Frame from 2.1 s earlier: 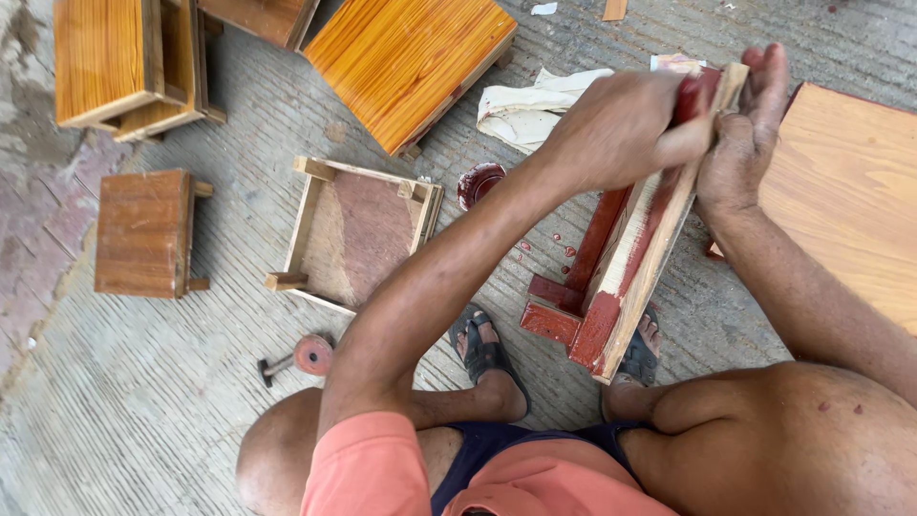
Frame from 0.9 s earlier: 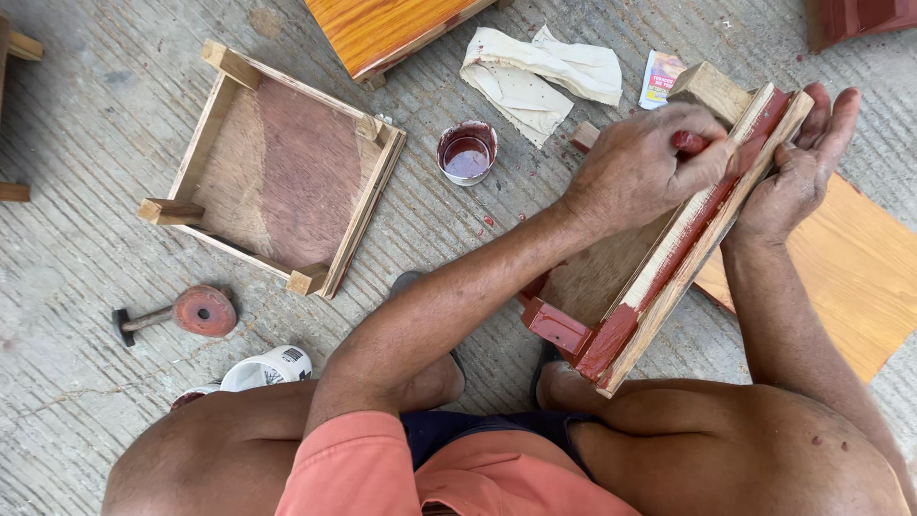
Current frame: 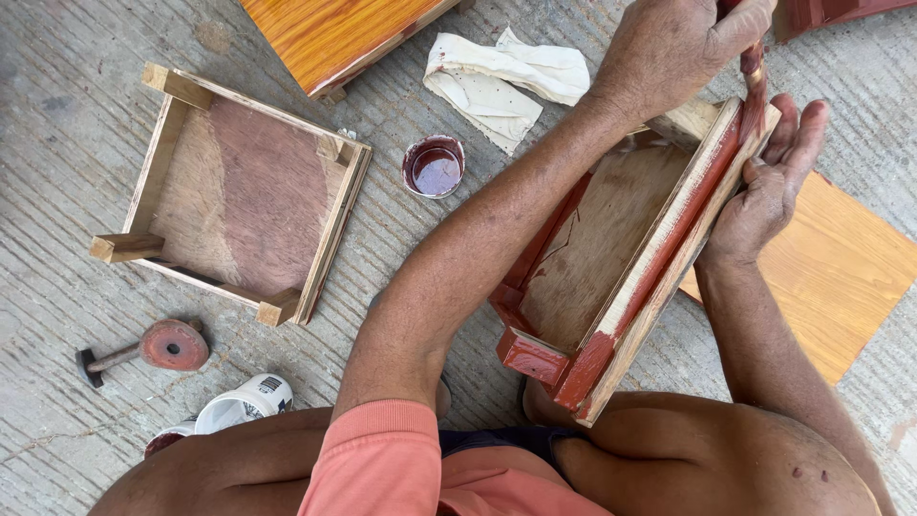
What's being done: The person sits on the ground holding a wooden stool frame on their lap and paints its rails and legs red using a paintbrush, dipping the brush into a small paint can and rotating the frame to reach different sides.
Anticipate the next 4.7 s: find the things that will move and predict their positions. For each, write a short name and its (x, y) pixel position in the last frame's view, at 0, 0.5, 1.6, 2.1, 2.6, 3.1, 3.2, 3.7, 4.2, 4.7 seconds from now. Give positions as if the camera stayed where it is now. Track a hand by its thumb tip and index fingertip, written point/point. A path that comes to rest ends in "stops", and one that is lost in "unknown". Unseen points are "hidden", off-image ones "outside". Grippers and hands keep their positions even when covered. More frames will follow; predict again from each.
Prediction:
partly red-painted wooden stool: (645, 258) (634, 251) (616, 246) (564, 227) (550, 216) (547, 217) (546, 215) stops
red-handled paintbrush: (751, 64) (708, 94) (694, 79) (637, 140) (635, 84) (624, 104) (615, 103) (595, 154) (559, 200) (561, 240)
left hand: outside/(755, 43) (723, 79)/(707, 83) (702, 64)/(685, 68) (667, 145)/(643, 131) (646, 79)/(620, 79) (631, 94)/(606, 90) (630, 103)/(610, 97) (613, 159)/(600, 147) (581, 204)/(570, 193) (575, 246)/(563, 235)
right hand: (747, 173)/(820, 113) (739, 171)/(808, 107) (720, 163)/(784, 98) (660, 139)/(709, 75) (642, 121)/(685, 67) (638, 128)/(682, 64) (636, 129)/(679, 65) (640, 126)/(682, 62) stops

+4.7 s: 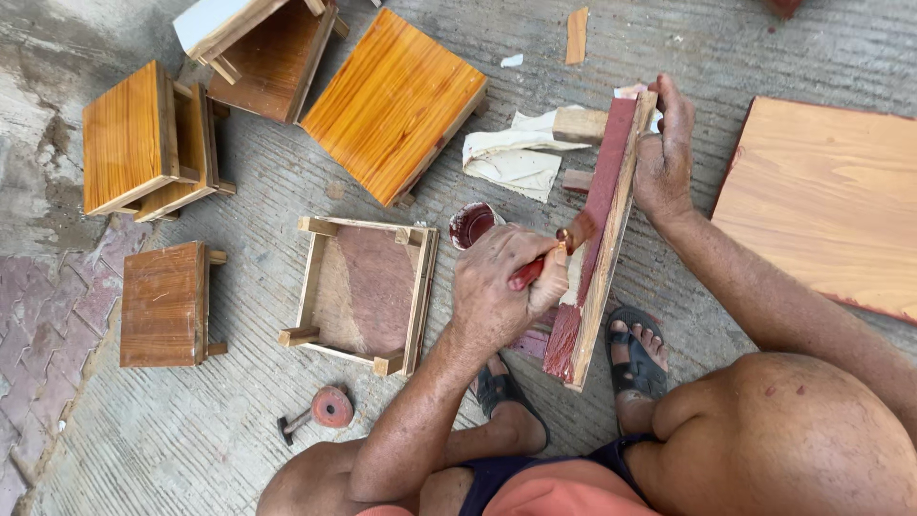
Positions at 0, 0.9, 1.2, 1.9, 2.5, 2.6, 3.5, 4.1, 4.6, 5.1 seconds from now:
partly red-painted wooden stool: (595, 236) (618, 224) (619, 224) (619, 224) (614, 228) (618, 225) (632, 224) (641, 224) (645, 217) (661, 215)
red-handled paintbrush: (555, 249) (554, 327) (541, 348) (541, 339) (530, 264) (539, 254) (532, 422) (503, 389) (485, 373) (469, 342)
left hand: (568, 252)/(554, 245) (564, 321)/(547, 323) (559, 339)/(546, 338) (541, 339)/(529, 333) (520, 263)/(514, 268) (529, 264)/(526, 253) (536, 435)/(526, 417) (503, 396)/(497, 387) (484, 381)/(479, 364) (459, 343)/(460, 332)
right hand: (651, 138)/(666, 75) (671, 130)/(683, 69) (674, 125)/(677, 70) (673, 131)/(680, 71) (670, 121)/(680, 65) (677, 126)/(683, 64) unknown

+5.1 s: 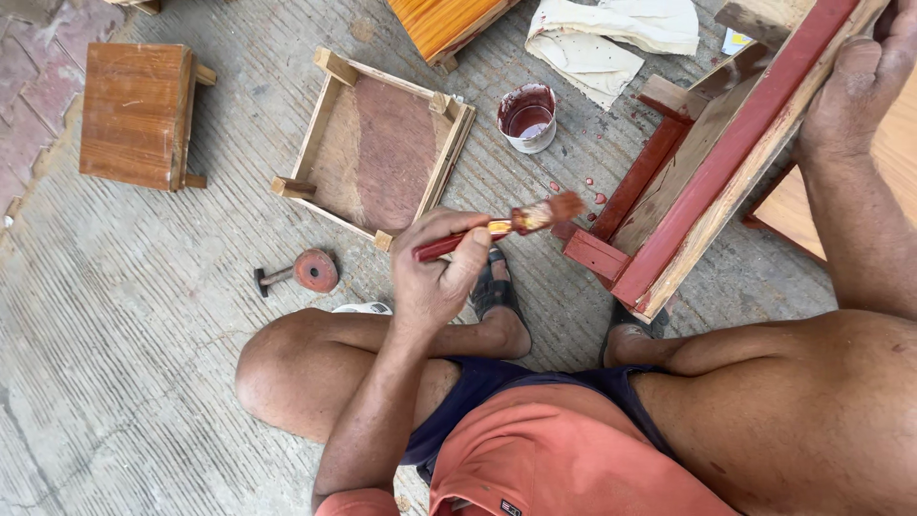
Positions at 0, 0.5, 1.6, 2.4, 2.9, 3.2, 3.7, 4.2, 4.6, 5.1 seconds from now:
partly red-painted wooden stool: (724, 155) (793, 193) (812, 232) (691, 189) (676, 183) (689, 179) (702, 174) (700, 169) (670, 175) (659, 174)
red-handled paintbrush: (499, 229) (627, 213) (808, 110) (704, 19) (679, 27) (594, 13) (525, 111) (479, 121) (483, 105) (628, 35)
left hand: (489, 227)/(490, 216) (584, 194)/(595, 199) (804, 124)/(812, 95) (732, 18)/outside (694, 35)/(692, 32) (587, 20)/(592, 12) (541, 117)/(536, 109) (473, 106)/(469, 109) (460, 95)/(459, 96) (622, 38)/(622, 27)
right hand: (861, 44)/outside outside outside (818, 83)/(863, 9) (789, 83)/(837, 10) (798, 61)/(843, 6) (822, 72)/(863, 12) (813, 60)/(856, 8) (785, 63)/(825, 6) (769, 68)/(811, 6)

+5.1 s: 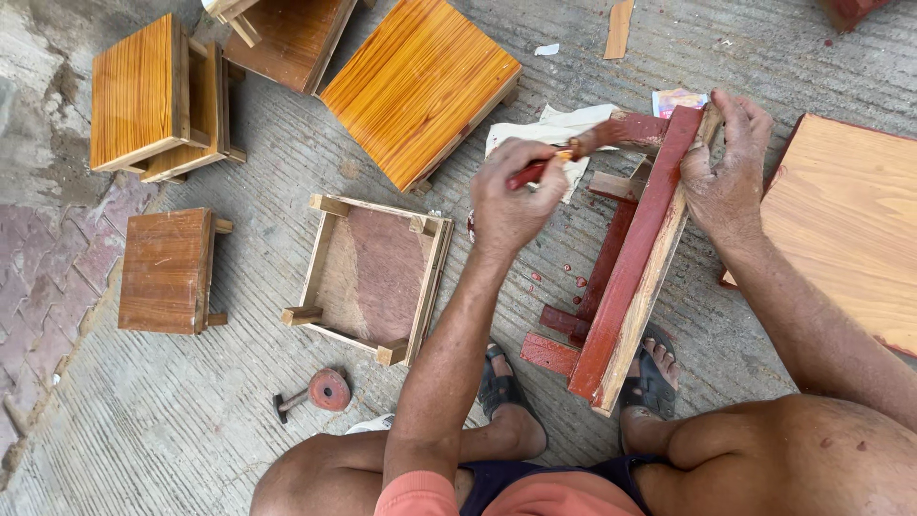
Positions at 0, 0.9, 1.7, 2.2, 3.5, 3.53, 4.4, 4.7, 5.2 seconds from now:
partly red-painted wooden stool: (633, 254) (627, 251) (637, 255) (678, 259) (717, 259) (716, 257) (712, 262) (718, 263) (736, 269)
red-handled paintbrush: (563, 156) (549, 131) (602, 153) (628, 203) (617, 202) (622, 198) (650, 192) (639, 198) (647, 195)
left hand: (559, 160)/(556, 152) (547, 134)/(541, 129) (588, 161)/(583, 153) (616, 235)/(617, 210) (601, 225)/(590, 208) (604, 225)/(594, 209) (631, 232)/(626, 214) (621, 229)/(611, 212) (620, 220)/(615, 205)
right hand: (704, 150)/(720, 99) (698, 149)/(716, 99) (709, 150)/(726, 99) (760, 143)/(778, 101) (810, 149)/(815, 98) (809, 147)/(814, 97) (805, 148)/(813, 100) (813, 143)/(821, 98) (826, 141)/(849, 103)

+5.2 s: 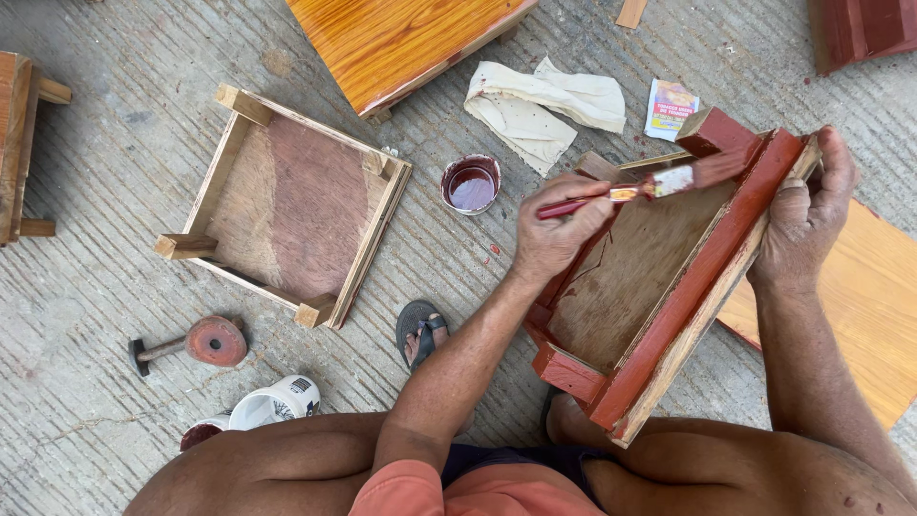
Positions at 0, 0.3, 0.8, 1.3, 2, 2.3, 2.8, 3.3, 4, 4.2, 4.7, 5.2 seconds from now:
partly red-painted wooden stool: (676, 275) (688, 279) (696, 288) (692, 284) (699, 285) (712, 290) (707, 291) (703, 287) (719, 289) (722, 289) (717, 286) (711, 279)
red-handled paintbrush: (638, 191) (632, 223) (687, 174) (711, 152) (653, 255) (676, 239) (666, 245) (679, 252) (624, 273) (657, 273) (641, 283) (634, 292)
left hand: (604, 211)/(601, 193) (606, 226)/(604, 214) (673, 191)/(669, 175) (687, 174)/(685, 156) (627, 262)/(627, 248) (647, 253)/(645, 239) (651, 258)/(648, 237) (656, 272)/(652, 248) (610, 276)/(608, 268) (632, 274)/(628, 265) (616, 284)/(613, 274) (616, 291)/(615, 283)
right hand: (790, 176)/(819, 144) (812, 183)/(841, 149) (819, 191)/(851, 154) (815, 189)/(847, 149) (825, 191)/(862, 152) (845, 198)/(881, 160) (839, 200)/(874, 161) (835, 198)/(873, 156) (851, 201)/(894, 161) (855, 197)/(897, 159) (852, 194)/(892, 155) (846, 188)/(884, 152)

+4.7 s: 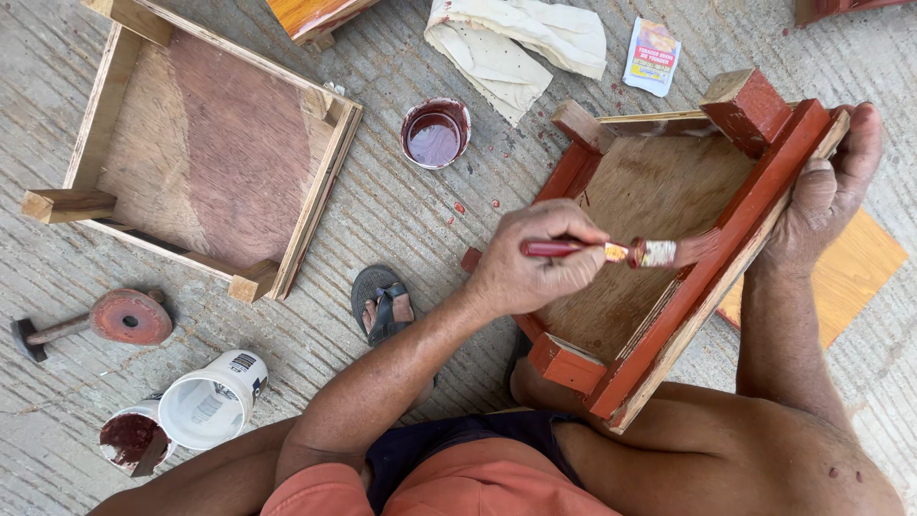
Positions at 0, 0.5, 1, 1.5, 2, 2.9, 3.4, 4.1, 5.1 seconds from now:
partly red-painted wooden stool: (679, 247) (675, 239) (661, 237) (665, 226) (666, 218) (667, 212) (669, 211) (668, 215) (655, 219)
red-handled paintbrush: (620, 252) (611, 261) (606, 241) (590, 281) (582, 304) (576, 367) (543, 382) (555, 382) (530, 413)
left hand: (595, 253)/(592, 242) (593, 260)/(591, 251) (595, 244)/(591, 234) (569, 286)/(565, 274) (558, 311)/(553, 300) (555, 377)/(550, 363) (537, 379)/(534, 369) (549, 379)/(544, 370) (520, 412)/(518, 404)
right hand: (818, 157)/(861, 117) (813, 150)/(853, 114) (798, 157)/(835, 110) (791, 144)/(832, 103) (799, 140)/(795, 112) (813, 147)/(781, 123) (814, 149)/(784, 126) (805, 145)/(779, 122) (786, 163)/(765, 144)

